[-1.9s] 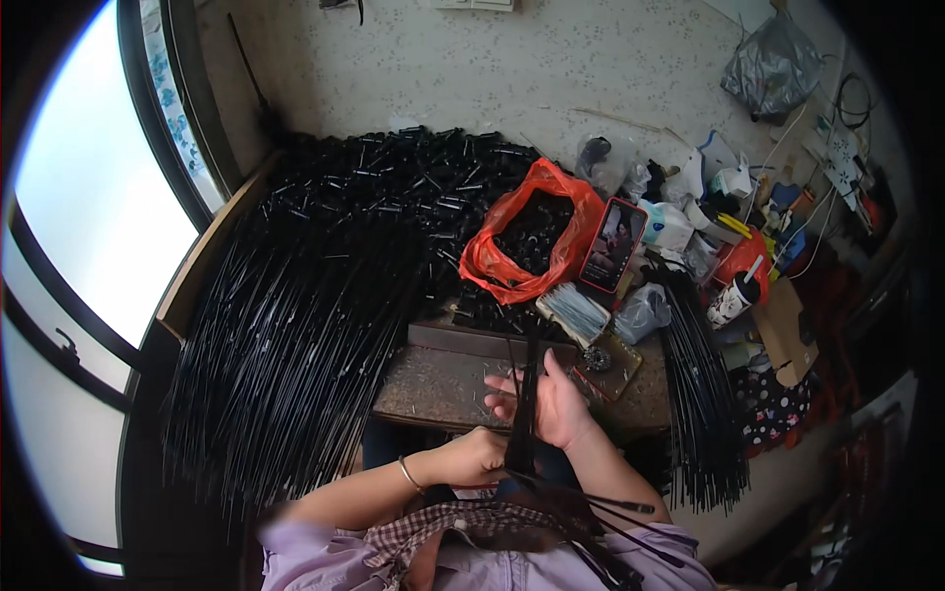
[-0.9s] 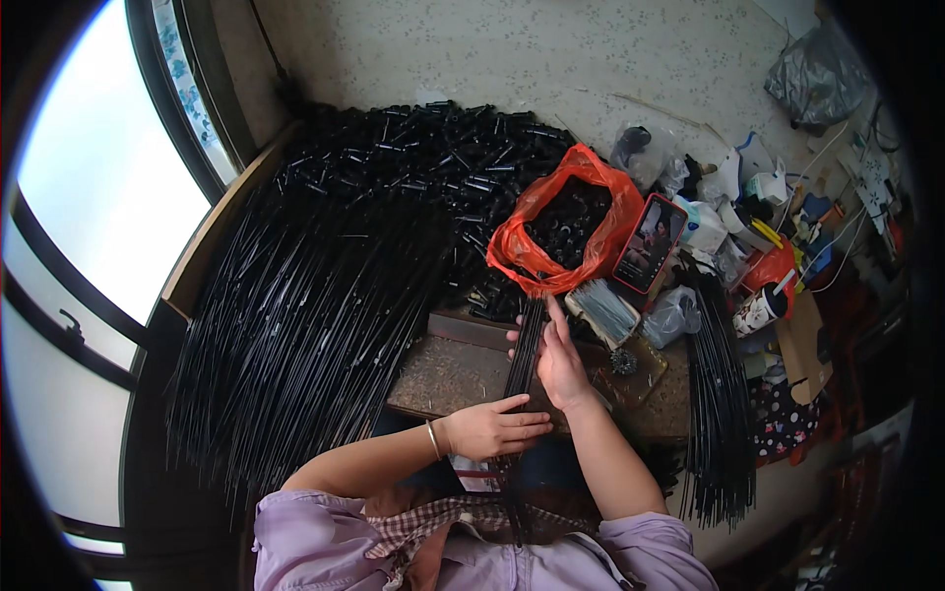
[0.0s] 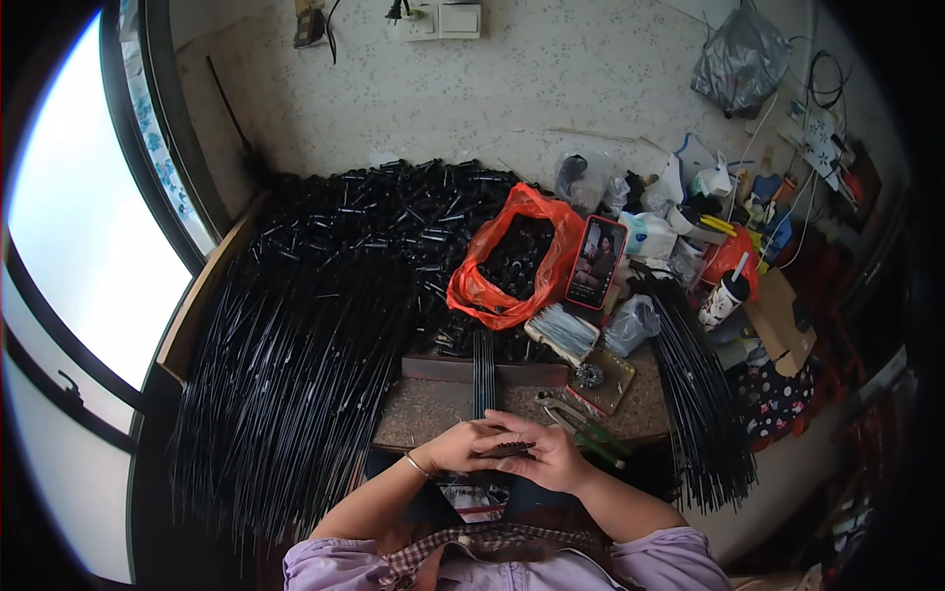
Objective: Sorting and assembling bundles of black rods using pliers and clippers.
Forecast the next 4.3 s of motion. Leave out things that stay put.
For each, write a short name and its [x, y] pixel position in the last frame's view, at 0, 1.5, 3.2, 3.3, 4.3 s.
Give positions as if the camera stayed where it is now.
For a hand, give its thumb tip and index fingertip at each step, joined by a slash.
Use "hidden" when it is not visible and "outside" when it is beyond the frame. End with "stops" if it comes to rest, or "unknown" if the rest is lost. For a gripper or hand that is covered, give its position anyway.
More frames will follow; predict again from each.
bundle of black umbrella ribs: [486, 409] [479, 392] [479, 420] [479, 420] [475, 446]
thin metal wire: hidden [534, 406] [510, 499] [509, 499] hidden
left hand: [505, 464]/[514, 443] [517, 421]/[521, 404] [471, 474]/[492, 431] stops
right hand: [498, 450]/[489, 428] [555, 414]/[541, 404] [565, 335]/[568, 333] [566, 339]/[569, 336] [519, 365]/[513, 362]

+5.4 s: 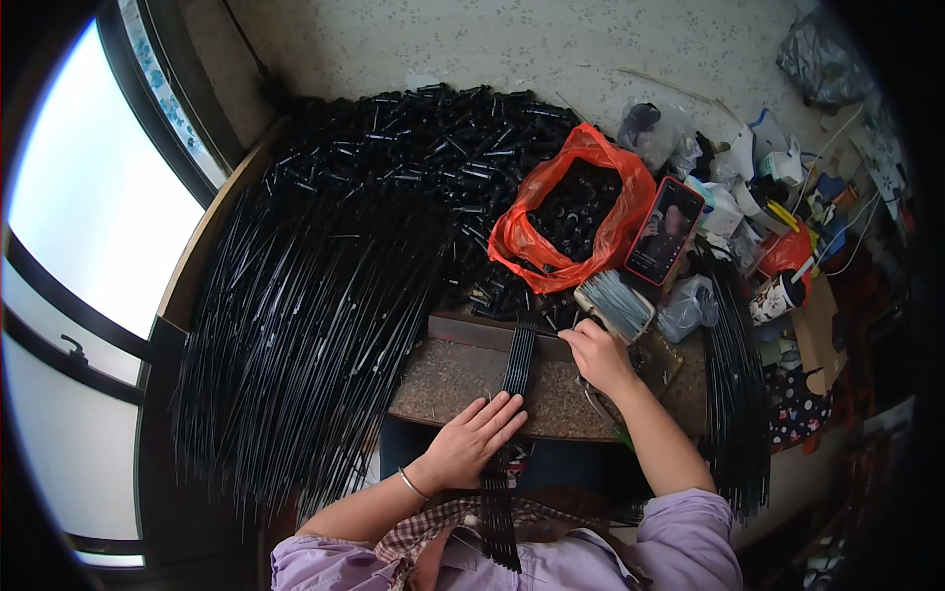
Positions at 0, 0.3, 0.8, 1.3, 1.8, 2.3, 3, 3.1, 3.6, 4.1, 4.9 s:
left hand: [504, 472]/[524, 411] [496, 469]/[523, 412] [491, 466]/[524, 416] [492, 471]/[524, 422] [494, 469]/[521, 422] [492, 471]/[521, 422] [487, 477]/[524, 425] [489, 475]/[524, 423] [491, 472]/[524, 420] [494, 470]/[522, 421] [509, 491]/[524, 421]
right hand: [574, 346]/[566, 338] [556, 338]/[551, 334] [618, 309]/[623, 310] [620, 304]/[625, 302] [566, 341]/[564, 337] [561, 341]/[558, 337] [558, 336]/[555, 334] [555, 335]/[553, 332] [582, 335]/[573, 332] [557, 334]/[551, 330] [573, 341]/[562, 338]

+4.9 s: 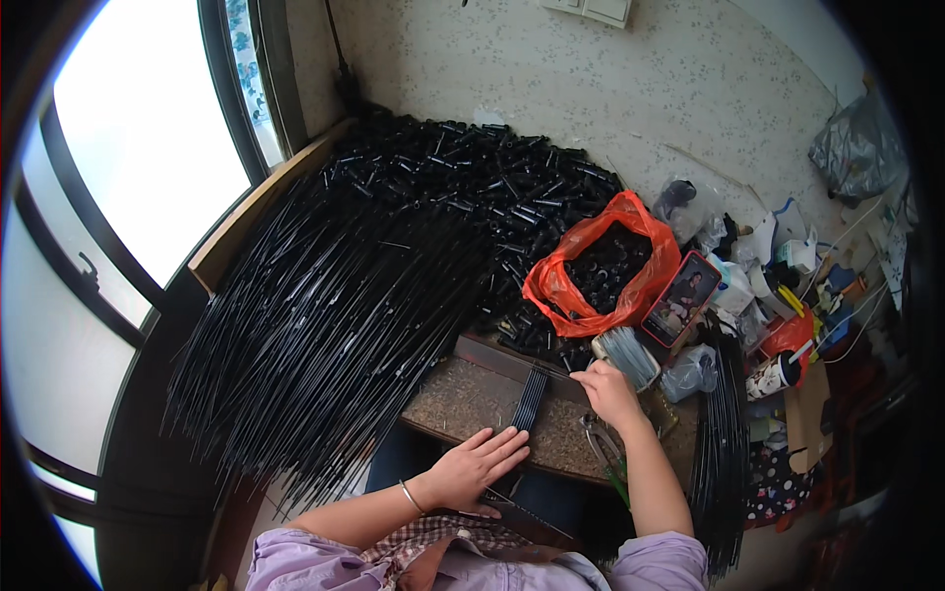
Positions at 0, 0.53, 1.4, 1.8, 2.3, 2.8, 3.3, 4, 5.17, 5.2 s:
bundle of black umbrella ribs: [512, 446] [512, 445] [508, 434] [642, 448] [523, 462] [522, 492] [535, 482] [529, 491] [509, 520] [508, 521]
black plastic tube runner: hidden hidden hidden hidden hidden hidden [520, 224] [568, 271] [497, 256] [498, 271]
thin metal wire: [558, 374] hidden hidden hidden hidden hidden hidden hidden [535, 445] [533, 446]
left hand: [499, 511]/[527, 447] [510, 508]/[524, 447] [540, 409]/[536, 432] [564, 517]/[592, 519] [560, 437]/[560, 441] [533, 252]/[516, 232] [525, 231]/[515, 226] [572, 280]/[563, 260] [512, 265]/[508, 245] [510, 277]/[505, 257]
right hand: [583, 384]/[574, 379] [547, 474]/[532, 394] [486, 519]/[473, 490] [716, 417]/[692, 395] [526, 456]/[510, 449] [552, 440]/[541, 434] [558, 439]/[549, 435] [556, 444]/[548, 438] [552, 454]/[542, 450] [551, 456]/[540, 451]

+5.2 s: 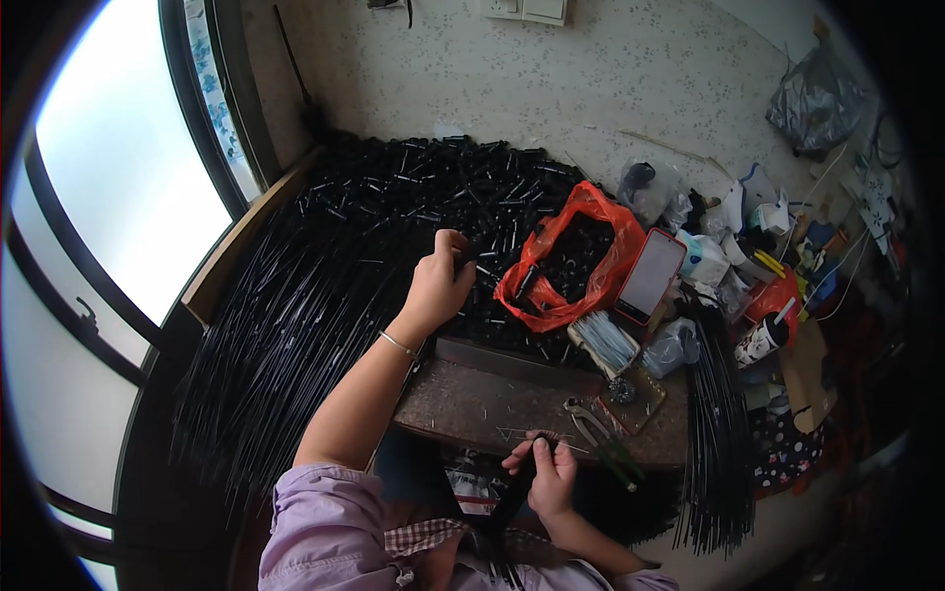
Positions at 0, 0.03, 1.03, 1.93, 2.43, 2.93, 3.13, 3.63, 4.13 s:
bundle of black umbrella ribs: [506, 508] [505, 509] [504, 512] [491, 521] [480, 537] stops
black plastic tube runner: [462, 259] [465, 272] [460, 354] [451, 398] [448, 453] [450, 439] [450, 437] [451, 440] [454, 448]
black plastic notched hub: hidden hidden hidden [481, 407] [484, 454] [493, 446] stops
left hand: [477, 265]/[471, 247] [476, 276]/[470, 258] [473, 358]/[456, 343] [484, 392]/[485, 397] [475, 465]/[483, 450] [478, 453]/[490, 439] [484, 451]/[493, 435] [486, 451]/[493, 432] [489, 458]/[495, 436]
right hand: [540, 440]/[530, 437] [538, 441]/[528, 438] [539, 444]/[533, 441] [520, 446]/[517, 444] [510, 456]/[508, 452] stops

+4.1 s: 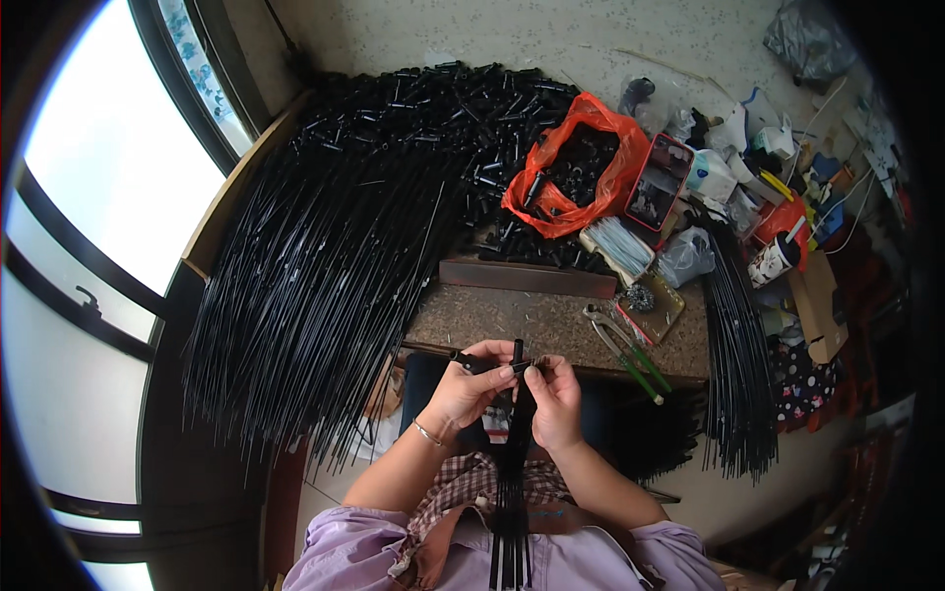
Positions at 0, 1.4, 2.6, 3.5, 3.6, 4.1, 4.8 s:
bundle of black umbrella ribs: [512, 455] [511, 458] [513, 462] [507, 465] [506, 466] [520, 483] [501, 396]
black plastic tube runner: [471, 362] [470, 369] hidden [503, 390] [505, 392] [461, 369] hidden
black plastic notched hub: [518, 359] [508, 365] [512, 341] [540, 362] [546, 366] [535, 437] [521, 368]
left hand: [509, 369]/[513, 346] [498, 381]/[500, 370] [513, 340]/[518, 319] [526, 411]/[528, 366] [529, 405]/[534, 369] [512, 443]/[517, 430] [522, 410]/[516, 380]
right hand: [530, 371]/[535, 362] [519, 383]/[499, 375] [518, 383]/[512, 382] [541, 396]/[526, 384] [545, 397]/[529, 383] [533, 447]/[519, 415] [522, 402]/[525, 388]

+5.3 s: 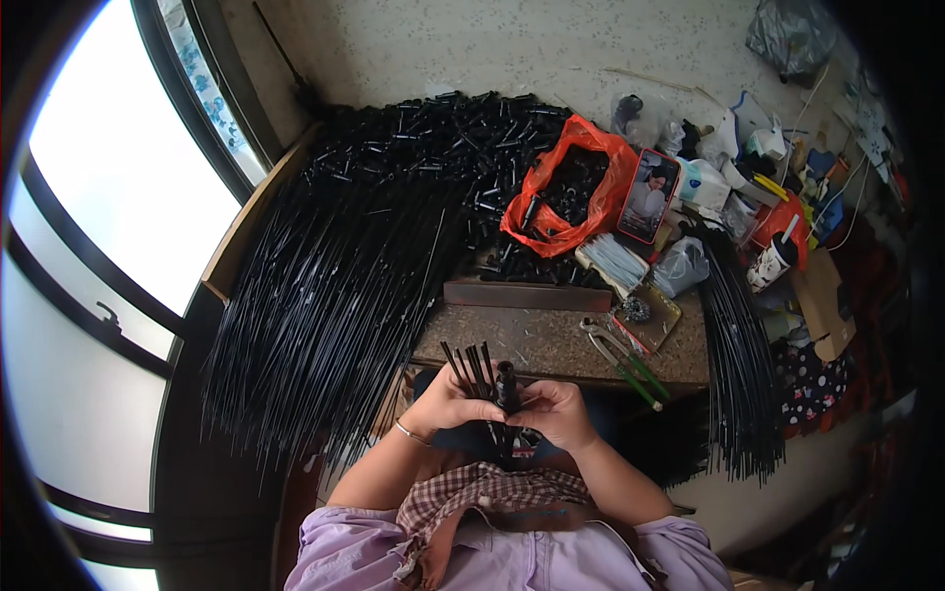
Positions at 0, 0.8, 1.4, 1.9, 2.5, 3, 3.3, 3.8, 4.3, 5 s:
bundle of black umbrella ribs: [492, 402] [493, 393] [540, 393] [490, 355] [463, 324] [473, 335] [485, 330] [481, 318] [466, 317] [450, 311]
green-handled pliers: [623, 361] [623, 361] [623, 361] [605, 367] [582, 371] [569, 395] [555, 433] [546, 413] [548, 394] [530, 408]
black plastic notched hub: [506, 384] [500, 369] [557, 387] [500, 340] [472, 301] [490, 315] [504, 320] [506, 299] [489, 293] [467, 294]
left hand: [501, 414]/[506, 389] [521, 401]/[522, 382] [541, 390]/[541, 364] [529, 375]/[514, 352] [524, 398]/[489, 274] [535, 407]/[509, 308] [521, 421]/[511, 321] [525, 418]/[506, 323] [514, 412]/[493, 321] [506, 407]/[490, 314]
right hand: [512, 418]/[516, 403] [513, 391]/[535, 373] [552, 388]/[555, 391] [619, 405]/[620, 375] [621, 413]/[626, 397] [568, 441]/[569, 408] [557, 468]/[553, 443] [554, 477]/[542, 441] [558, 438]/[553, 406] [533, 467]/[519, 436]

